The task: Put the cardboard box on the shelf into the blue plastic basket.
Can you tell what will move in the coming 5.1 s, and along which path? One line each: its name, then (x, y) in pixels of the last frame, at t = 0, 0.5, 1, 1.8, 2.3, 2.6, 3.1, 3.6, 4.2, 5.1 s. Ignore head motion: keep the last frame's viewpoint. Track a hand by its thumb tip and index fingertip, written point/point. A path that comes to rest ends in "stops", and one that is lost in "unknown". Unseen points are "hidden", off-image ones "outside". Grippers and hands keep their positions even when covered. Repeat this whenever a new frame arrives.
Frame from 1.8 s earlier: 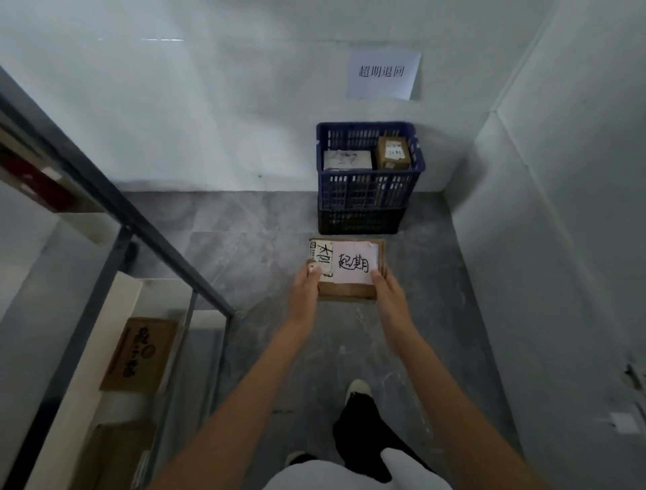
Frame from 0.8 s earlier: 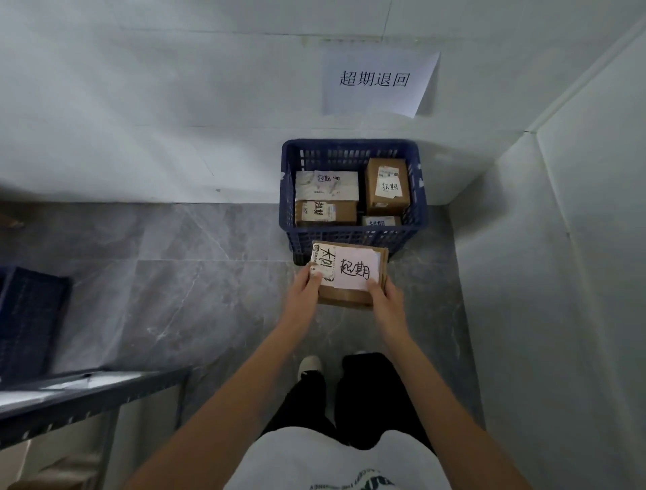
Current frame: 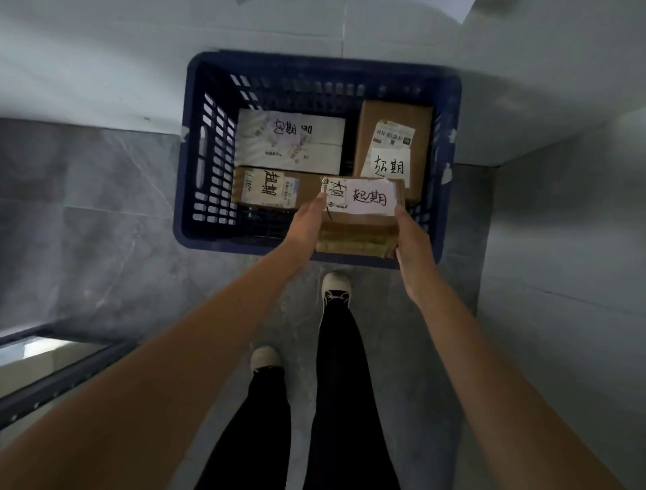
small cardboard box with pale pink handwritten label: (360, 213) (373, 217) (385, 226) (383, 222) (282, 274) hidden hidden hidden hidden hidden
left hand: (328, 189)/(325, 200) (333, 214)/(334, 210) (347, 224)/(347, 221) (349, 220)/(337, 201) (120, 238)/(59, 174) unknown
right hand: (394, 205)/(380, 207) (399, 227)/(402, 225) (416, 235)/(416, 232) (409, 219)/(418, 218) (246, 196)/(271, 125) outside unknown

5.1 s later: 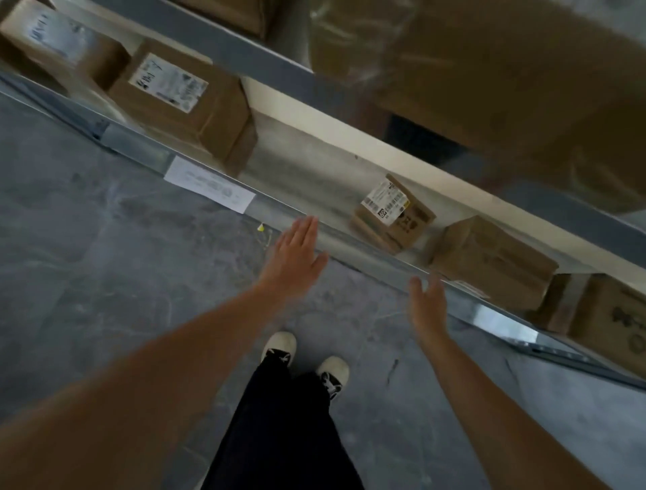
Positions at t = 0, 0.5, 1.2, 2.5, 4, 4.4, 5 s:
taped cardboard box marked 7786: (495, 263) (495, 263) (495, 263) (494, 262) (494, 280) (502, 277) (479, 256)
left hand: (326, 249)/(313, 216) (368, 215)/(377, 201) (352, 224)/(362, 217) (462, 257)/(451, 257) (466, 257)/(447, 250) (464, 251)/(476, 257) (533, 276)/(539, 249)
right hand: (415, 277)/(431, 269) (415, 226)/(414, 224) (417, 233)/(431, 218) (544, 283)/(536, 286) (556, 294)/(549, 287) (561, 289)/(550, 290) (642, 321)/outside

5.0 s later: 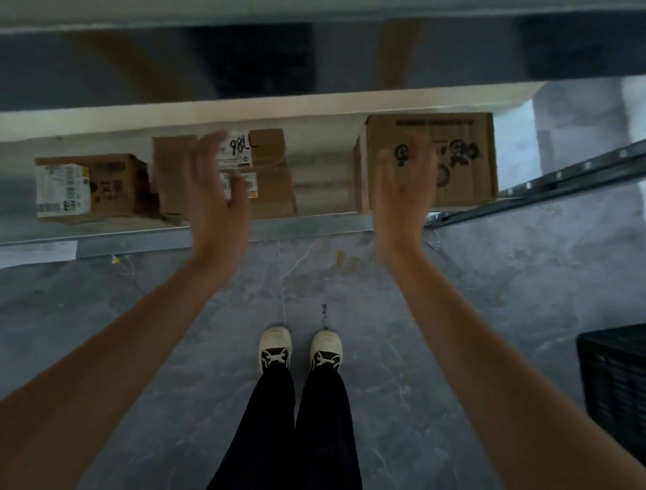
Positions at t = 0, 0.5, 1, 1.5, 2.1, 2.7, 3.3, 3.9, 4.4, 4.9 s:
flat printed cardboard box with white handwritten label: (430, 162) (405, 163) (394, 193) (390, 195) (414, 190) (411, 172) (412, 178) (490, 271) (630, 404) outside
left hand: (233, 173)/(222, 135) (351, 180)/(373, 184) (336, 158)/(358, 148) (338, 172)/(357, 175) (354, 208)/(345, 220) (336, 188)/(345, 171) (331, 200)/(351, 176) (512, 260)/(510, 238) outside outside
right hand: (386, 152)/(408, 133) (485, 175)/(474, 182) (498, 183)/(475, 189) (476, 187)/(459, 179) (483, 186)/(516, 157) (475, 202)/(488, 178) (477, 209)/(493, 183) (628, 349)/(631, 311) outside outside

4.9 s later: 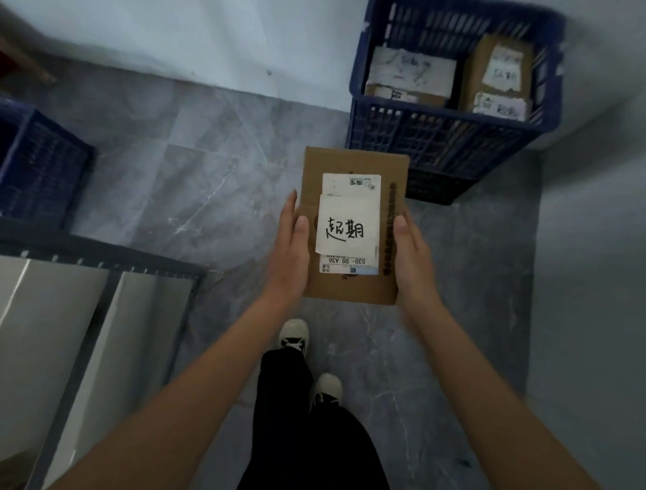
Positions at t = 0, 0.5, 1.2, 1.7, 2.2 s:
flat printed cardboard box with white handwritten label: (352, 225) (409, 140) (435, 29) (410, 47) (405, 55)
left hand: (303, 211)/(293, 186) (374, 120)/(372, 114) (407, 8)/(400, 9) (387, 31)/(382, 25) (381, 40)/(378, 31)
right hand: (396, 215)/(395, 204) (450, 123)/(437, 132) (465, 27)/(457, 29) (431, 46)/(423, 46) (427, 59)/(421, 59)

